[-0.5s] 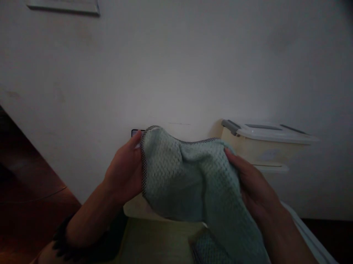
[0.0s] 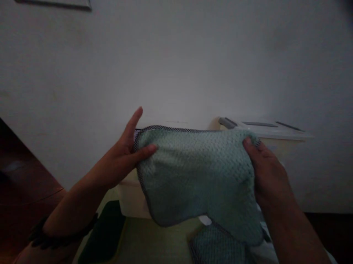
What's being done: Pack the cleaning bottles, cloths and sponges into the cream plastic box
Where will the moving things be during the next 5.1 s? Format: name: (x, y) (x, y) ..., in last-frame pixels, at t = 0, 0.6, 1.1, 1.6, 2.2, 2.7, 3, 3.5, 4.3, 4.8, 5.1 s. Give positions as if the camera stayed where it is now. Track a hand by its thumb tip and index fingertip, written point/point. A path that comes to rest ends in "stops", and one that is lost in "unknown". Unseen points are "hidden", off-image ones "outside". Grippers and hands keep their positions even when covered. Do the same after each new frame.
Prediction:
green cloth with checkered trim: (199, 176) (197, 178) (190, 169) (196, 165) (194, 170) (191, 167) (190, 163) (186, 169) (181, 165) (188, 174) (191, 173)
left hand: (156, 149)/(143, 112) (160, 160)/(150, 120) (144, 145)/(146, 138) (141, 141)/(144, 140) (150, 135)/(149, 148) (152, 145)/(156, 138) (154, 148)/(154, 128) (152, 175)/(165, 149) (165, 162)/(164, 147) (180, 166)/(179, 151) (181, 170)/(179, 152)

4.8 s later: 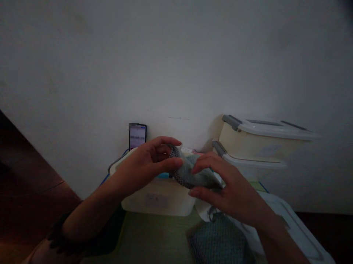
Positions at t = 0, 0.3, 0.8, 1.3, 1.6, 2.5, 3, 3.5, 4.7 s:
green cloth with checkered trim: (190, 170) (193, 169) (191, 171) (183, 168) (172, 165) (200, 186) (241, 232) (240, 196) (205, 187)
left hand: (183, 161)/(182, 146) (184, 166)/(182, 147) (183, 171)/(188, 146) (168, 160)/(177, 145) (141, 145)/(152, 134) (152, 163)/(165, 143) (179, 263)/(202, 190) (195, 229)/(193, 214) (180, 160)/(163, 168)
right hand: (189, 192)/(193, 178) (194, 183)/(197, 180) (191, 183)/(190, 171) (199, 173)/(189, 164) (203, 168)/(194, 157) (223, 171)/(216, 171) (237, 196)/(227, 196) (235, 162)/(227, 157) (218, 159)/(231, 174)

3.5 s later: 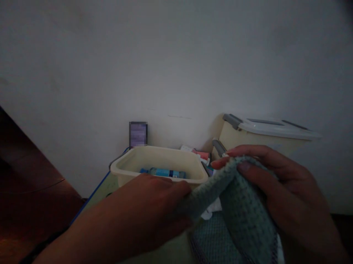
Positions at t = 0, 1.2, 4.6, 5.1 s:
green cloth with checkered trim: (240, 194) (205, 185) hidden hidden
left hand: (194, 226)/(193, 212) (181, 158)/(164, 166) (139, 146)/(127, 133) (135, 142)/(130, 134)
right hand: (235, 160)/(227, 155) (219, 158)/(231, 172) unknown

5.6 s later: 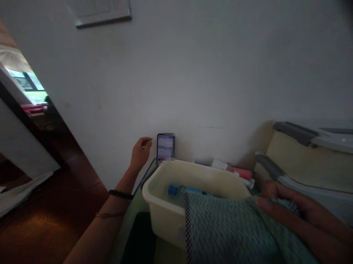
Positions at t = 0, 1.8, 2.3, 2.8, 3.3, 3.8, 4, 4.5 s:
green cloth with checkered trim: (240, 229) (261, 190) (279, 182) (319, 213) (337, 219) outside (345, 225) (348, 228)
right hand: (256, 196)/(267, 212) outside outside (313, 225)/(327, 231) (348, 239)/(328, 221) outside/(350, 229) outside outside

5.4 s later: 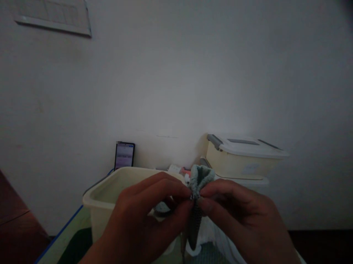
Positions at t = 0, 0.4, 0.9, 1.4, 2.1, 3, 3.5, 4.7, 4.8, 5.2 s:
green cloth with checkered trim: (197, 194) (198, 195) (198, 190) (185, 197) (185, 211) (181, 185) (190, 192) (184, 175) (187, 179) (190, 181)
left hand: (183, 198)/(191, 200) (187, 201)/(196, 202) (191, 212)/(191, 204) (161, 177)/(169, 175) (156, 161)/(157, 160) (168, 166)/(165, 158) (173, 174)/(169, 157) (164, 178)/(173, 170) (166, 179)/(172, 176) (167, 182)/(171, 171)
right hand: (199, 200)/(200, 202) (199, 200)/(198, 206) (195, 206)/(198, 217) (207, 197)/(207, 160) (212, 201)/(212, 198) (197, 196)/(194, 177) (211, 177)/(206, 155) (197, 191)/(196, 166) (199, 190)/(193, 177) (203, 183)/(207, 178)

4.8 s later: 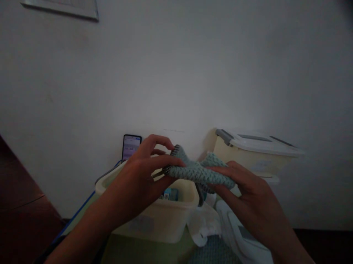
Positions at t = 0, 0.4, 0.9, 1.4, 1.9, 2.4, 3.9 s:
green cloth with checkered trim: (197, 172) (201, 174) (192, 170) (184, 171) (167, 190) (164, 199) (152, 213)
open cream plastic box: (152, 213) (152, 213) (152, 213) (152, 213) (148, 220) (152, 223) (160, 214)
left hand: (177, 171)/(182, 168) (179, 174)/(182, 163) (174, 168)/(175, 161) (168, 170)/(171, 165) (154, 181)/(156, 177) (151, 190)/(160, 180) (149, 200)/(159, 196)
right hand: (209, 184)/(203, 171) (215, 176)/(218, 172) (206, 175)/(206, 168) (197, 176)/(196, 168) (183, 227)/(179, 184) (180, 225)/(178, 193) (181, 213)/(181, 210)

